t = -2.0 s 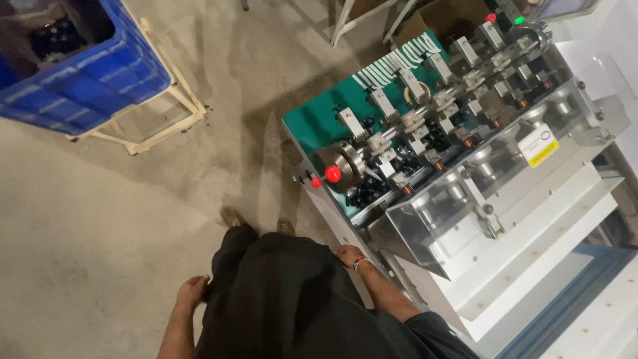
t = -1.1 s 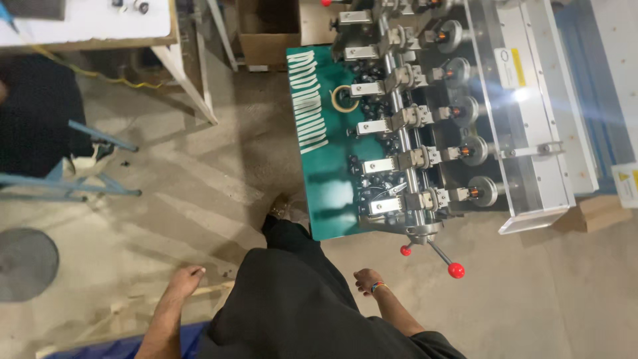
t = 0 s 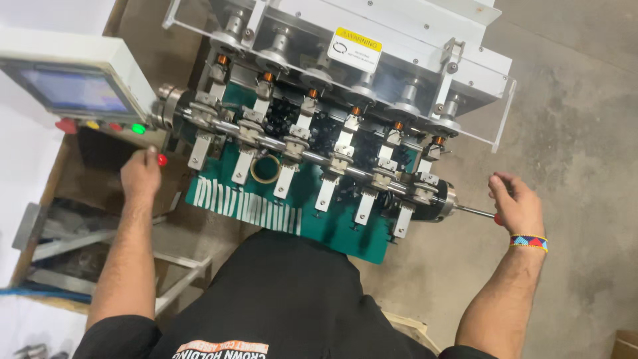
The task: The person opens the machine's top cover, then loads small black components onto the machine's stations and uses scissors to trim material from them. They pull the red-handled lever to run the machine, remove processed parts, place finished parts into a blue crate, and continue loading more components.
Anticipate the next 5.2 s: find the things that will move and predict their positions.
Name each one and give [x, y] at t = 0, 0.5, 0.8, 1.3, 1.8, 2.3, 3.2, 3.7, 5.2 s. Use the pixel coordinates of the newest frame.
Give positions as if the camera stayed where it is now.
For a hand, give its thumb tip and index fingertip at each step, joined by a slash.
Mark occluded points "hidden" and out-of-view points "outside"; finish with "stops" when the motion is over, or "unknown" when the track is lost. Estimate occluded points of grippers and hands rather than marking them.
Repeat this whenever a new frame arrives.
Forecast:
roll of masking tape: [264, 168] [264, 168] [264, 168] [264, 168] [264, 168] [264, 168] [290, 232] [312, 285] [306, 265]
rotating shaft with metal coil holders: [309, 155] [303, 156] [302, 156] [294, 161] stops
red-knobbed lever: [498, 217] [487, 211] [470, 225] [483, 218] [483, 218] [483, 218] [483, 218] [483, 218] hidden
red-knobbed lever: [161, 160] [159, 151] [165, 150] [164, 152] [148, 172] stops
left hand: [154, 138]/[155, 148] [168, 130]/[178, 141] [172, 124]/[186, 132] [126, 114]/[163, 124] [200, 186]/[207, 199] [199, 227]/[200, 223] [288, 244]/[283, 236] [320, 309]/[314, 299] [322, 232]/[326, 222]
right hand: [493, 180]/[496, 178] [473, 190]/[479, 214] [468, 205]/[471, 226] [427, 167]/[428, 174] [370, 212]/[379, 210] [290, 178]/[294, 164] [284, 252]/[290, 242] [319, 314]/[325, 306] [317, 252]/[307, 260]

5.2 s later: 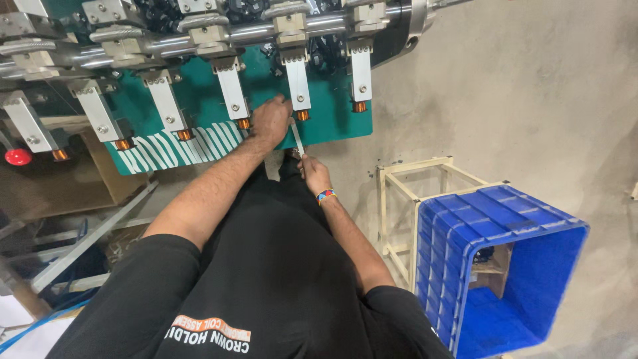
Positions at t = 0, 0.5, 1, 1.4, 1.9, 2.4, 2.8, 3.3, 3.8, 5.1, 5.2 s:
roll of masking tape: [303, 162] [298, 156] [293, 170] [295, 158] [284, 168] [280, 159] [284, 170] [276, 164] [279, 161] [307, 169] [309, 164]
strip of masking tape: hidden hidden hidden hidden [278, 160] [276, 133] stops
strip of masking tape: hidden hidden hidden hidden hidden hidden [275, 156] [256, 144] [269, 134] stops
left hand: [295, 119]/[292, 105] [294, 118]/[291, 101] [292, 167]/[288, 155] [289, 123]/[283, 105] [281, 156]/[272, 150] [278, 138]/[266, 114] [274, 140]/[266, 135] [269, 154]/[258, 133] [264, 114]/[262, 102] [208, 183]/[194, 176] [191, 221]/[180, 223]
right hand: [301, 146]/[295, 160] [291, 142]/[287, 157] [278, 167]/[280, 164] [286, 141]/[281, 156] [273, 167]/[272, 174] [266, 146]/[275, 149] [278, 160]/[270, 173] [255, 163]/[262, 156] [268, 146]/[262, 162] [280, 179]/[286, 171] [282, 181]/[287, 173]

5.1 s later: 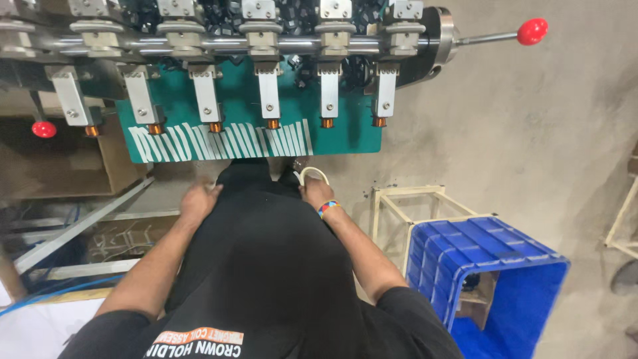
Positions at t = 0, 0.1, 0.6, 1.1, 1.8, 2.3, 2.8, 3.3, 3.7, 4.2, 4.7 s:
roll of masking tape: [313, 181] [315, 176] [213, 70] stops
black-handled scissors: hidden hidden [360, 91] [334, 114] [294, 150] outside outside outside outside outside outside
left hand: [226, 179]/[212, 171] [201, 215]/[189, 216] [225, 240]/[225, 237] [207, 212]/[211, 205] [184, 162]/[180, 162] outside outside outside outside outside outside
right hand: [296, 183]/[300, 177] [298, 185]/[303, 179] [205, 154]/[196, 121] [330, 72]/[339, 51] [304, 167]/[305, 146] outside outside outside outside outside outside

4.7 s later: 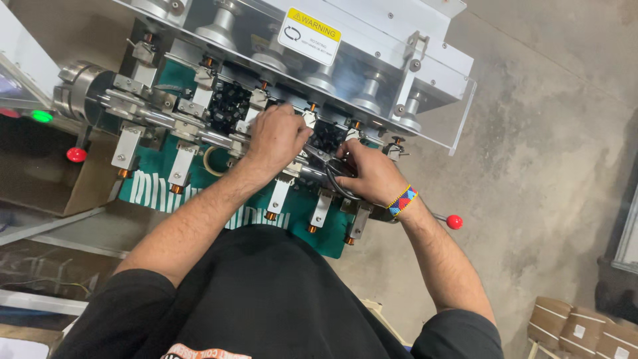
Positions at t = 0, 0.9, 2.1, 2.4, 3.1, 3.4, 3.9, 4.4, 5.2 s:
black-handled scissors: [329, 165] [252, 135] [133, 95] [201, 208] [311, 207] [342, 206] [342, 206] [342, 206] hidden
copper coil on black bobbin: [350, 240] [350, 240] [350, 240] [350, 240] [350, 240] [350, 240] [350, 240] [351, 236] [242, 258]
left hand: [310, 133]/[301, 132] [210, 90]/[201, 88] [119, 57]/[110, 55] [107, 55]/[99, 53] [243, 199]/[239, 193] [345, 263]/[352, 249] [352, 273]/[352, 263] [310, 290]/[313, 283] [210, 279]/[222, 272]
right hand: [336, 182]/[343, 156] [257, 163]/[269, 118] [142, 114]/[148, 82] [203, 220]/[204, 199] [331, 191]/[346, 182] [315, 238]/[328, 223] [347, 276]/[348, 269] [354, 242]/[342, 243] [250, 261]/[239, 277]

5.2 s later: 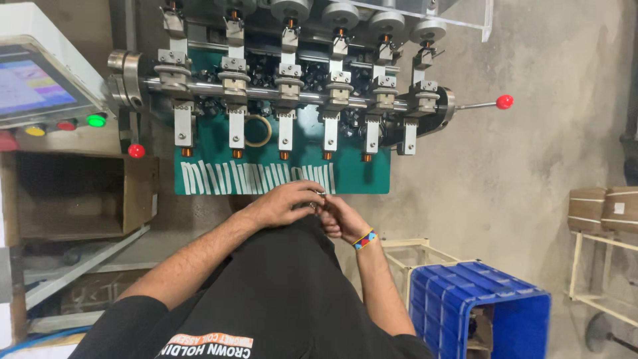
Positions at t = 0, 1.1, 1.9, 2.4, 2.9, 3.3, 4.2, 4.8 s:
copper coil on black bobbin: [320, 197] [327, 172] [325, 186] [334, 182] [305, 180] [303, 187] [341, 188] hidden
strip of masking tape: [332, 178] [332, 178] [340, 173] [334, 201] [311, 191] [302, 188] [339, 188] hidden
left hand: [310, 210]/[319, 200] [331, 177]/[328, 166] [343, 194]/[331, 172] [342, 191]/[348, 167] [305, 184]/[309, 174] [301, 187]/[308, 173] [359, 194]/[349, 172] [409, 159]/[410, 155]
right hand: [329, 195]/[324, 212] [328, 197]/[322, 208] [347, 157]/[347, 156] [347, 180]/[346, 168] [327, 195]/[327, 194] [317, 181]/[321, 168] [364, 192]/[360, 182] [382, 170]/[384, 166]

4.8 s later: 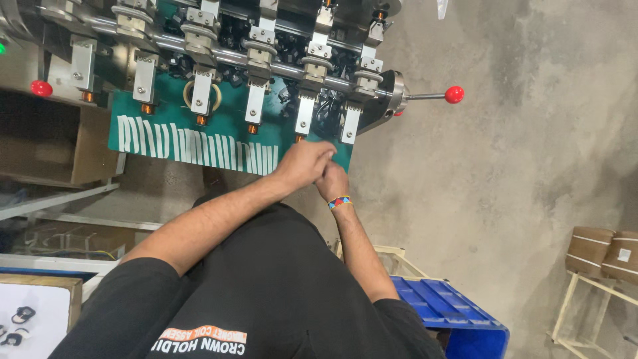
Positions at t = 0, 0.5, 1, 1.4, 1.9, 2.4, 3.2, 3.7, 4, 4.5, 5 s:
copper coil on black bobbin: [299, 139] [298, 141] [221, 168] [206, 163] [245, 146] [229, 164] [219, 163] [210, 156] [213, 160] [238, 165] [276, 168]
strip of masking tape: [275, 158] [275, 158] [275, 158] [275, 158] [275, 158] [275, 158] [276, 158] [235, 181] [241, 170] [260, 168] [279, 166]
left hand: [327, 155]/[331, 150] [268, 181]/[273, 178] [197, 171]/[210, 154] [191, 167]/[206, 149] [235, 153]/[235, 138] [231, 173]/[221, 150] [216, 175]/[214, 147] [198, 166]/[205, 133] [200, 163]/[207, 144] [225, 168]/[239, 163] [264, 174]/[277, 145]
right hand: [313, 165]/[318, 161] [301, 135]/[286, 142] [234, 156]/[221, 184] [206, 167]/[209, 166] [222, 171]/[221, 186] [271, 144]/[273, 136] [258, 142]/[261, 139] [207, 158]/[211, 147] [215, 177]/[220, 171] [239, 165]/[240, 159] [274, 179]/[280, 159]

